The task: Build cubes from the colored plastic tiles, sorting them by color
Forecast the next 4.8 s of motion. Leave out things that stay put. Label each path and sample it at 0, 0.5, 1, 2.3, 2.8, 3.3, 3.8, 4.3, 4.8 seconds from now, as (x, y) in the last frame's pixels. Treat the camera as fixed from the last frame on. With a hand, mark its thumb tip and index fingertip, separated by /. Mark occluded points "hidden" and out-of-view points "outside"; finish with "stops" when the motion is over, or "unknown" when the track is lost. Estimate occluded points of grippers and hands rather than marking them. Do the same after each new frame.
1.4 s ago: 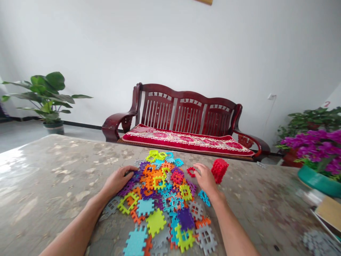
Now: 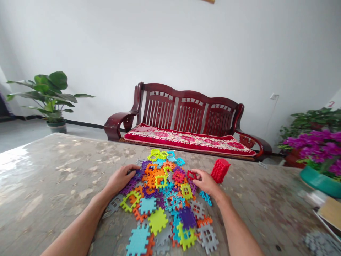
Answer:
red open-frame tile: (192, 176) (222, 157) (222, 162) (200, 160) (201, 160) (193, 162) (193, 166) (224, 157) hidden
right hand: (194, 181)/(190, 171) (220, 160)/(224, 154) (219, 163)/(228, 156) (187, 174)/(183, 172) (196, 163)/(198, 161) (195, 164)/(194, 163) (195, 170)/(196, 162) (224, 161)/(231, 153) (205, 163)/(203, 157)

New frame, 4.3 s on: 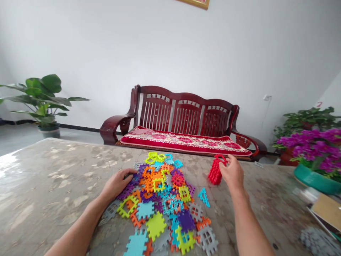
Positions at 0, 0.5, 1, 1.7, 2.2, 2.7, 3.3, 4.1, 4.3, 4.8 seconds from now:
red square tile: (178, 180) (178, 180) (179, 179) (176, 179) (200, 157) (220, 160) hidden hidden hidden hidden
solid lime tile: (156, 225) (156, 225) (156, 225) (156, 225) (156, 225) (156, 225) (156, 225) (156, 225) (156, 225) (157, 218)
left hand: (132, 176)/(137, 174) (132, 176)/(137, 174) (132, 177)/(137, 174) (131, 176)/(137, 174) (132, 177)/(137, 173) (133, 176)/(137, 174) (148, 190)/(149, 172) (142, 175)/(144, 174) (150, 207)/(153, 180) (146, 252)/(159, 218)
right hand: (221, 162)/(228, 154) (202, 164)/(201, 158) (180, 184)/(178, 175) (177, 184)/(178, 171) (201, 163)/(204, 152) (222, 161)/(227, 154) (164, 194)/(165, 173) (183, 186)/(185, 171) (184, 240)/(185, 192) (178, 237)/(175, 215)

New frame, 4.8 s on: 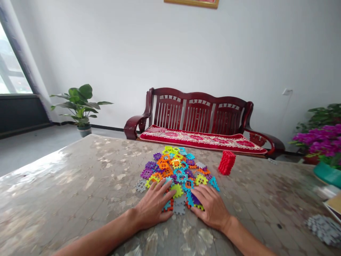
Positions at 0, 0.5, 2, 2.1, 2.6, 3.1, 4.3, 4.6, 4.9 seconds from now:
stack of red tiles: (226, 163) (226, 163) (226, 163) (227, 162) (227, 162) (228, 161) (236, 160) (239, 161) (240, 161)
pile of mixed-color tiles: (178, 178) (178, 176) (171, 173) stops
solid lime tile: (177, 191) (170, 184) stops
left hand: (169, 214)/(177, 193) (169, 170)/(168, 169) (140, 159)/(139, 158) (139, 160)/(138, 158) (140, 162)/(139, 160) (140, 163)/(140, 161) (139, 164)/(140, 161) (140, 163)/(140, 161) (138, 162)/(136, 158)
right hand: (193, 207)/(190, 192) (189, 166)/(188, 166) (221, 173)/(241, 169) (220, 171)/(240, 167) (221, 169)/(237, 164) (222, 169)/(235, 164) (230, 167)/(242, 166) (233, 167)/(244, 167) (231, 167)/(246, 168)

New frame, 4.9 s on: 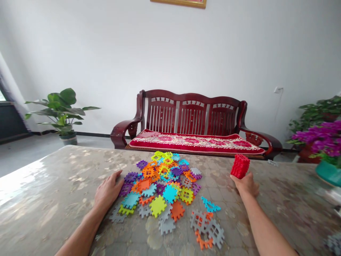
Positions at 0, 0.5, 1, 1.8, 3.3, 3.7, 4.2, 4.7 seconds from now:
pile of mixed-color tiles: (163, 187) (163, 187) (163, 187) (162, 186) (167, 199) stops
blue triangular tile: (210, 206) (210, 206) (210, 206) hidden (213, 206) (216, 209) (217, 209) (216, 200)
left hand: (122, 178)/(121, 172) (125, 178)/(122, 171) (131, 176)/(129, 166) (133, 178)/(134, 167) (137, 181)/(139, 174) stops
right hand: (231, 173)/(247, 174) (231, 175)/(248, 175) (221, 171)/(218, 166) (156, 158)/(158, 155) (212, 185)/(209, 182) (221, 183)/(212, 179) (220, 212)/(213, 191) (220, 210)/(215, 195)

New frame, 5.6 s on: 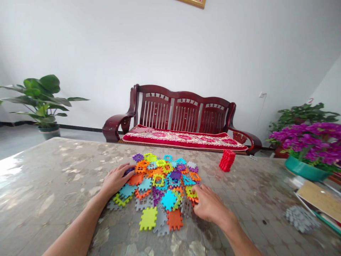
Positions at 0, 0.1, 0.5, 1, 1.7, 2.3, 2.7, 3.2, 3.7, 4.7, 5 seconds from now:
lime window tile: (191, 192) (191, 191) (194, 189) (173, 167) hidden hidden hidden hidden hidden hidden hidden
solid lime tile: (149, 218) (149, 218) (149, 218) (149, 218) (149, 218) (149, 218) (149, 218) (147, 218) (159, 186) (160, 166) (160, 166)
right hand: (201, 206)/(193, 194) (201, 203)/(194, 194) (203, 196)/(197, 192) (177, 167)/(178, 161) (172, 216)/(168, 192) (183, 182)/(184, 184) (178, 166)/(178, 159) (146, 232)/(146, 208) (166, 185)/(162, 192) (201, 173)/(197, 170) (201, 180)/(197, 174)

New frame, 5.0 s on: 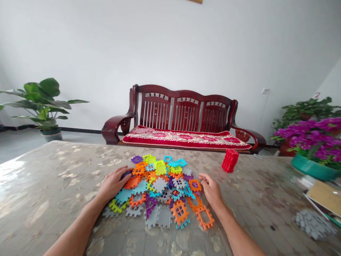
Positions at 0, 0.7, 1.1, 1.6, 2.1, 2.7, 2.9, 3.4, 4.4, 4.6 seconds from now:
solid purple tile: hidden hidden hidden (194, 173) (209, 177) (210, 177) (210, 177) (213, 178) stops
solid gray tile: (187, 171) (187, 171) (187, 171) (188, 171) (196, 175) (196, 175) (196, 175) (196, 175) hidden hidden
right hand: (203, 182)/(199, 176) (190, 179)/(195, 163) (192, 178)/(192, 160) (195, 178)/(192, 164) (216, 180)/(209, 166) (209, 182)/(211, 172) (210, 181)/(212, 172) (212, 179)/(211, 172) (186, 183)/(181, 181) (183, 184)/(181, 181)

